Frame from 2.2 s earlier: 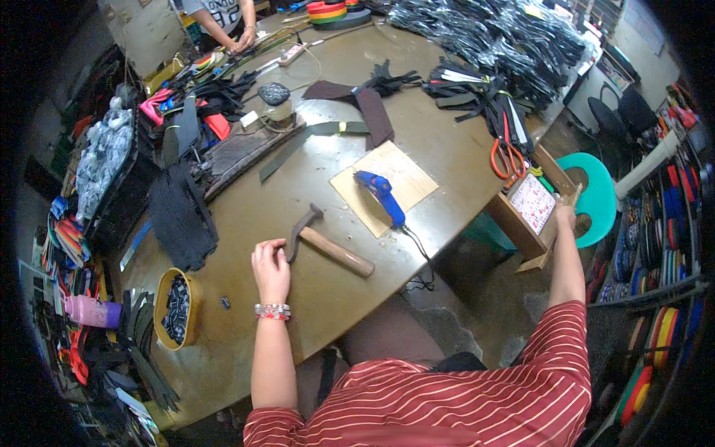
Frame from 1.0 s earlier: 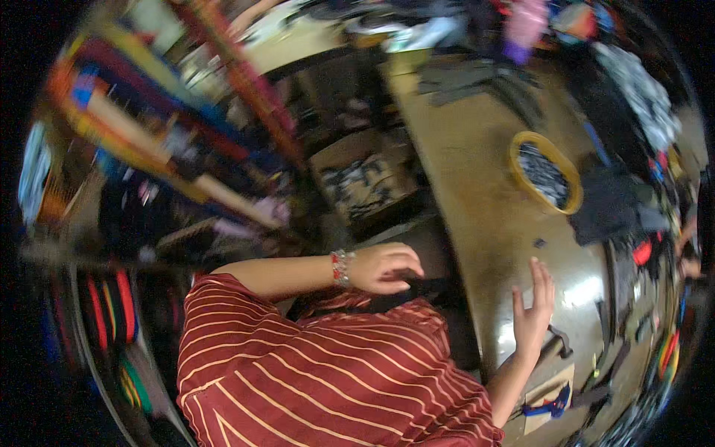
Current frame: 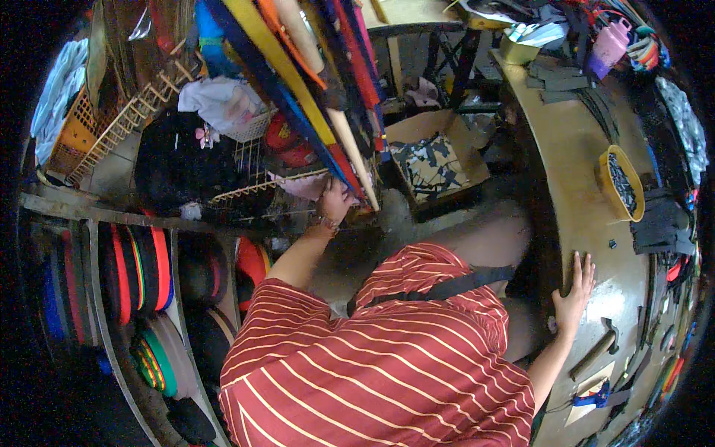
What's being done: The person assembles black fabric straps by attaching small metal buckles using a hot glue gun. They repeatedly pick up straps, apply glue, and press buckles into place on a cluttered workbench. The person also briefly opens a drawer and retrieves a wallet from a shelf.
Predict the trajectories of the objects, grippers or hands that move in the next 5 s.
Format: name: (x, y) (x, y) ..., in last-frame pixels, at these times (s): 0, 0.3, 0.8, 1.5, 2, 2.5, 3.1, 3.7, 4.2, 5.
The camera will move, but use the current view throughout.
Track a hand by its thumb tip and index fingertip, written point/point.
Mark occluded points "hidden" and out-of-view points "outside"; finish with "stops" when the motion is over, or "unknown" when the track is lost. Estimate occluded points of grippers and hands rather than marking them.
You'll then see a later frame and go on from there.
pink zip wallet with pom-pom: hidden hidden hidden hidden hidden hidden (451, 282) (600, 322) (586, 338) (548, 380)
left hand: (348, 194)/(340, 183) (352, 192)/(346, 185) (302, 187)/(298, 180) (313, 193)/(310, 176) (312, 191)/(311, 176) (298, 193)/(299, 180) (416, 269)/(442, 259) (622, 304)/(612, 322) (611, 313)/(586, 332) (537, 390)/(572, 363)

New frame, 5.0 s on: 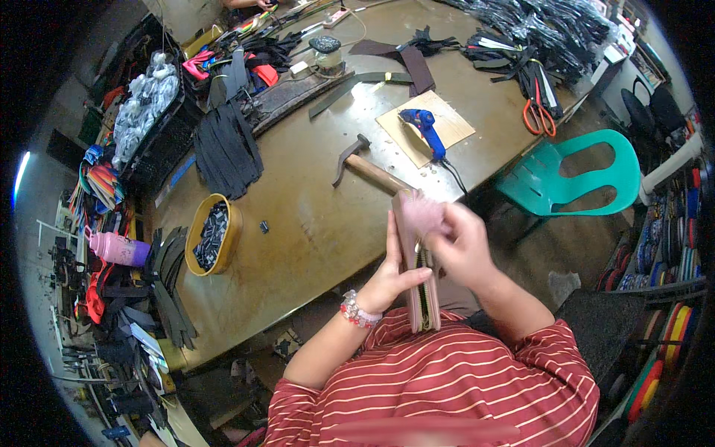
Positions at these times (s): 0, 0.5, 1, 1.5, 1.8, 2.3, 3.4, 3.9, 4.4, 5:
pink zip wallet with pom-pom: (417, 268) (443, 260) (410, 261) (411, 266) (413, 270) stops
left hand: (432, 277)/(395, 214) (433, 278)/(420, 210) (381, 271)/(390, 234) (385, 280)/(386, 230) (392, 280)/(389, 231) (399, 283)/(393, 229) unknown
right hand: (429, 226)/(422, 207) (470, 203)/(474, 188) (424, 295)/(416, 275) (422, 298)/(403, 281) (424, 295)/(413, 284) (419, 292)/(420, 287) (431, 294)/(416, 286) (429, 296)/(411, 284) (429, 294)/(416, 284) (428, 299)/(411, 288)

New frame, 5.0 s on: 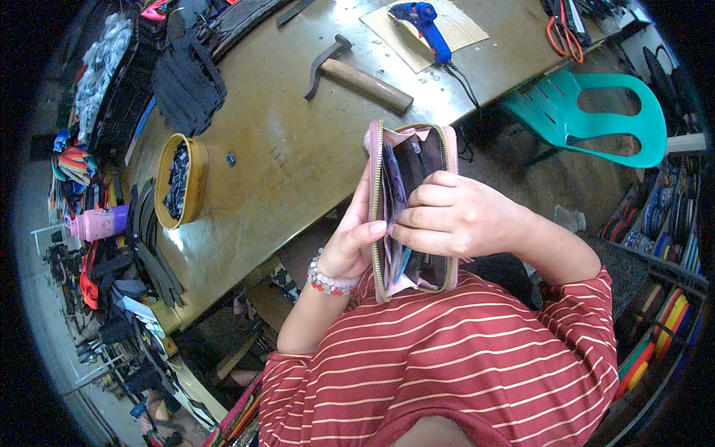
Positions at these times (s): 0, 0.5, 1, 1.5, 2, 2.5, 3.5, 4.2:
pink zip wallet with pom-pom: (412, 210) (408, 212) (418, 213) (423, 213) (437, 212) (450, 205) (524, 154) (511, 154)
purple banknotes: (394, 196) (392, 202) (405, 209) (410, 208) (424, 208) (444, 198) (516, 143) (569, 57)
left hand: (385, 226)/(383, 161) (372, 228)/(380, 175) (390, 228)/(386, 165) (399, 233)/(390, 162) (416, 228)/(404, 161) (432, 216)/(419, 156) (516, 133)/(511, 119) (498, 130)/(509, 123)
right hand: (428, 242)/(406, 228) (428, 242)/(411, 229) (437, 238)/(423, 229) (442, 239)/(427, 227) (453, 238)/(440, 225) (463, 227)/(455, 216) (526, 170)/(522, 161) (577, 58)/(575, 53)

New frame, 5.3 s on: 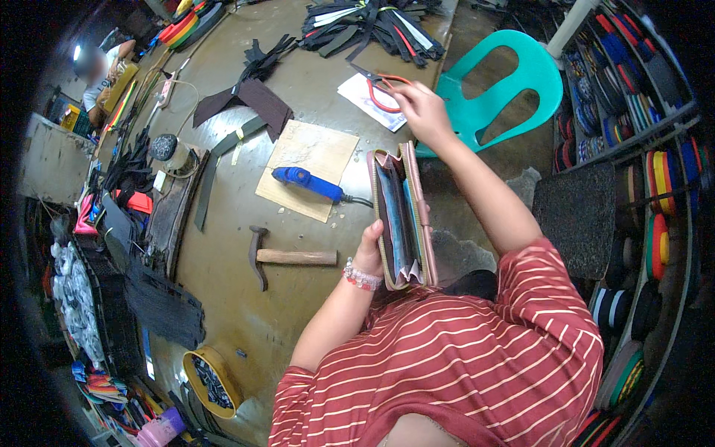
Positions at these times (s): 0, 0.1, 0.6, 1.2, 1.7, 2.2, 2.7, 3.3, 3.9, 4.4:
pink zip wallet with pom-pom: (401, 218) (399, 216) (444, 252) (451, 237) (351, 234) (251, 438) outside (463, 436) (458, 440) (465, 439)
left hand: (379, 220)/(412, 198) (374, 217)/(412, 191) (450, 277)/(439, 198) (448, 275)/(446, 201) (339, 231)/(326, 219) outside/(242, 444) (424, 439)/(396, 436) (442, 432)/(445, 426) (425, 443)/(435, 444) (444, 439)/(448, 438)
right hand: (395, 100)/(393, 95) (419, 122)/(403, 121) (452, 176)/(458, 189) (453, 194)/(447, 184) (431, 206)/(437, 195) (312, 389)/(306, 403) (401, 430)/outside (402, 390)/(392, 393) (397, 390)/(390, 395) (395, 391)/(387, 396)

